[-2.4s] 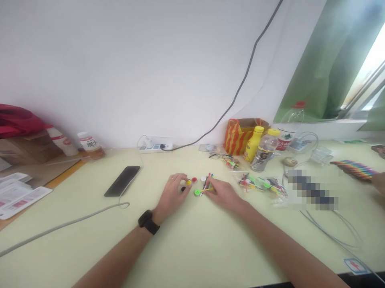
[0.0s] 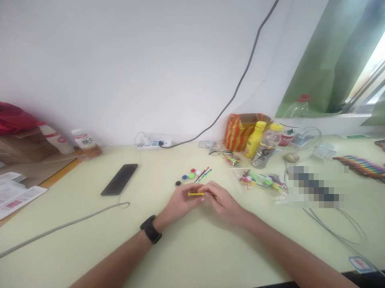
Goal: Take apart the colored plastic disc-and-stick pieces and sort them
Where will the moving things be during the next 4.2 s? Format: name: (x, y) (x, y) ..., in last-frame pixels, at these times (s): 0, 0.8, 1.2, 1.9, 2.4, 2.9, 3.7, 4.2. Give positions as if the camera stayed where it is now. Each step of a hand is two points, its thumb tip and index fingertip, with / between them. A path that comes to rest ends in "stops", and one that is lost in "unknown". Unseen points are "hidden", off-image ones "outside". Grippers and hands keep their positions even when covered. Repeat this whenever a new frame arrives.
yellow plastic disc: (202, 194) (200, 193) (204, 194) (201, 189) (204, 192) (203, 191) (204, 190) (210, 186)
yellow plastic stick: (196, 194) (200, 193) (202, 201) (202, 193) (204, 193) (204, 198) (206, 188) (210, 186)
left hand: (207, 199)/(208, 190) (200, 196)/(204, 191) (204, 198)/(207, 194) (199, 191)/(199, 187) (203, 195)/(202, 191) (202, 193)/(201, 190) (203, 196)/(203, 191) (199, 190)/(200, 188)
right hand: (207, 194)/(201, 196) (208, 188)/(210, 191) (209, 186)/(209, 187) (213, 182)/(222, 197) (206, 191)/(209, 190) (212, 187)/(208, 178) (204, 194)/(206, 195) (211, 187)/(209, 184)

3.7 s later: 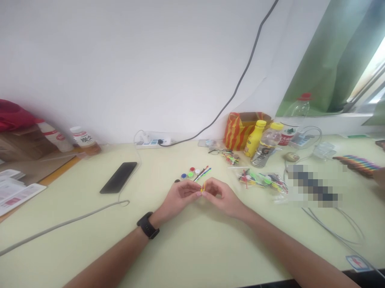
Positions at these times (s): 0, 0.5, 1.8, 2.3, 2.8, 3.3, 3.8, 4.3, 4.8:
yellow plastic disc: (203, 189) (209, 185) (225, 183) (225, 183) (225, 183) hidden hidden hidden hidden
yellow plastic stick: (204, 187) (208, 185) (223, 181) (223, 181) (223, 181) hidden hidden hidden hidden
left hand: (201, 195)/(201, 190) (198, 189)/(198, 186) (189, 187)/(193, 173) (188, 187)/(195, 175) (192, 191)/(199, 180) (195, 193)/(200, 187) (200, 199)/(206, 187) (202, 205)/(209, 186) (184, 184)/(186, 180)
right hand: (202, 193)/(205, 194) (210, 186)/(208, 183) (200, 202)/(193, 186) (202, 199)/(195, 198) (203, 196)/(201, 199) (212, 189)/(210, 193) (216, 188)/(209, 184) (216, 189)/(209, 183) (214, 185)/(212, 189)

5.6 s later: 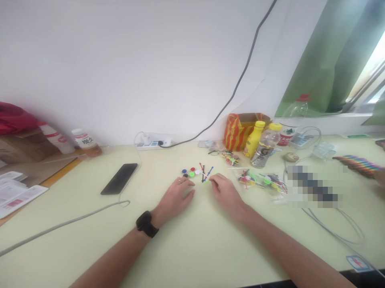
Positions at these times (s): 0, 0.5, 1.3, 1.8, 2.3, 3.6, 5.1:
white plastic disc: (197, 171) (197, 171) (197, 171) (198, 195) (196, 189) (197, 191) (202, 191)
white plastic stick: hidden hidden hidden (207, 190) (200, 186) (192, 193) (201, 198)
left hand: (192, 191)/(196, 187) (193, 193)/(197, 185) (194, 193)/(197, 188) (201, 198)/(202, 196) (200, 192)/(200, 189) (200, 193)/(198, 192) (201, 195)/(201, 191)
right hand: (215, 183)/(208, 184) (214, 184)/(206, 183) (216, 181)/(208, 183) (218, 184)/(216, 189) (208, 186)/(207, 185) (203, 192)/(204, 194) (202, 192)/(203, 190)

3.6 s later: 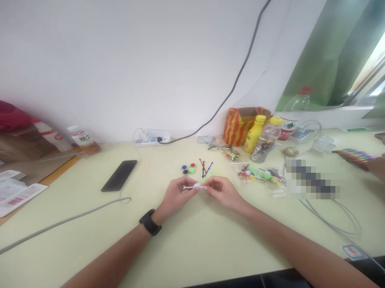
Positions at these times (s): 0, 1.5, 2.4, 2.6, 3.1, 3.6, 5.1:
white plastic disc: (197, 186) (202, 186) (201, 189) (201, 189) (200, 187) (198, 183) (204, 192)
white plastic stick: (192, 188) (201, 193) (202, 195) (201, 192) (202, 192) (199, 185) (204, 196)
left hand: (201, 188)/(198, 187) (202, 190)/(202, 187) (201, 191)/(201, 187) (202, 190)/(201, 187) (201, 190)/(199, 187) (199, 185)/(198, 182) (203, 193)/(206, 198)
right hand: (203, 187)/(204, 189) (203, 188)/(203, 185) (203, 189)/(209, 187) (204, 188)/(207, 187) (210, 182)/(224, 197) (220, 165)/(224, 172) (206, 195)/(200, 178)

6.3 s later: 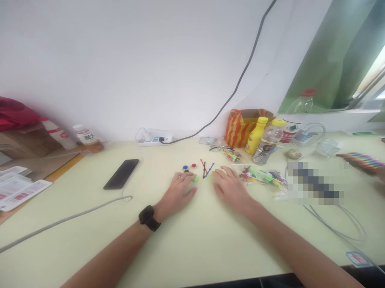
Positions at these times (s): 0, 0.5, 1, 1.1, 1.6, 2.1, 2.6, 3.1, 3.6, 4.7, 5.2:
green plastic disc: (195, 179) (197, 187) (196, 189) (196, 188) (198, 188) (199, 188) (201, 188) (201, 187) (200, 189) (201, 184) (201, 183)
green plastic stick: hidden hidden (202, 191) (202, 186) (207, 182) (194, 190) (200, 189) (202, 188) (201, 189) (202, 189) (201, 184)
left hand: (195, 189)/(199, 177) (198, 190)/(201, 185) (197, 192)/(197, 190) (198, 192)/(199, 189) (201, 192)/(202, 188) (203, 193)/(206, 188) (203, 192)/(207, 187) (201, 193)/(204, 185) (200, 193)/(205, 187) (200, 186)/(201, 182) (200, 186)/(199, 182)
right hand: (217, 184)/(211, 175) (216, 188)/(208, 191) (210, 189)/(207, 193) (210, 187)/(207, 190) (209, 181)/(207, 185) (205, 187)/(202, 186) (207, 191)/(204, 191) (207, 190)/(209, 193) (207, 189)/(207, 193) (212, 179)/(208, 172) (213, 177)/(219, 191)

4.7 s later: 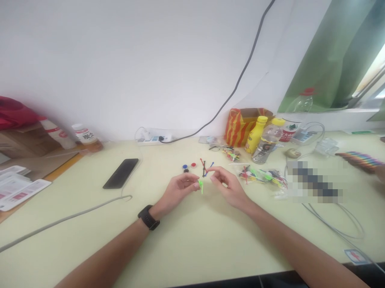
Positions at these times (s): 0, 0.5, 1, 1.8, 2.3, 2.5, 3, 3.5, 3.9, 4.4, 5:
green plastic disc: (200, 183) (200, 182) (198, 181) (193, 175) (193, 175) (193, 176) (197, 180) (202, 188) (203, 191) (208, 195) hidden
green plastic stick: (202, 188) (201, 183) (198, 181) (192, 173) (192, 178) (192, 173) (195, 179) (199, 196) (202, 193) (208, 195) hidden
black plastic disc: (186, 170) (186, 170) (186, 170) (186, 170) (186, 170) (186, 170) (186, 170) (186, 170) (186, 170) (187, 171) (194, 180)
left hand: (200, 185)/(200, 181) (200, 185)/(199, 181) (197, 182)/(198, 178) (189, 174)/(194, 173) (189, 174)/(193, 170) (191, 175)/(193, 172) (196, 180)/(197, 176) (201, 187)/(205, 186) (200, 192)/(201, 187) (191, 184)/(194, 176) (193, 184)/(198, 179)
right hand: (211, 178)/(207, 171) (212, 176)/(219, 191) (218, 169)/(222, 175) (221, 184)/(223, 187) (226, 181)/(227, 183) (221, 177)/(221, 178) (224, 182)/(223, 184) (205, 194)/(202, 187) (212, 192)/(208, 194) (207, 198)/(207, 200) (226, 185)/(221, 185)

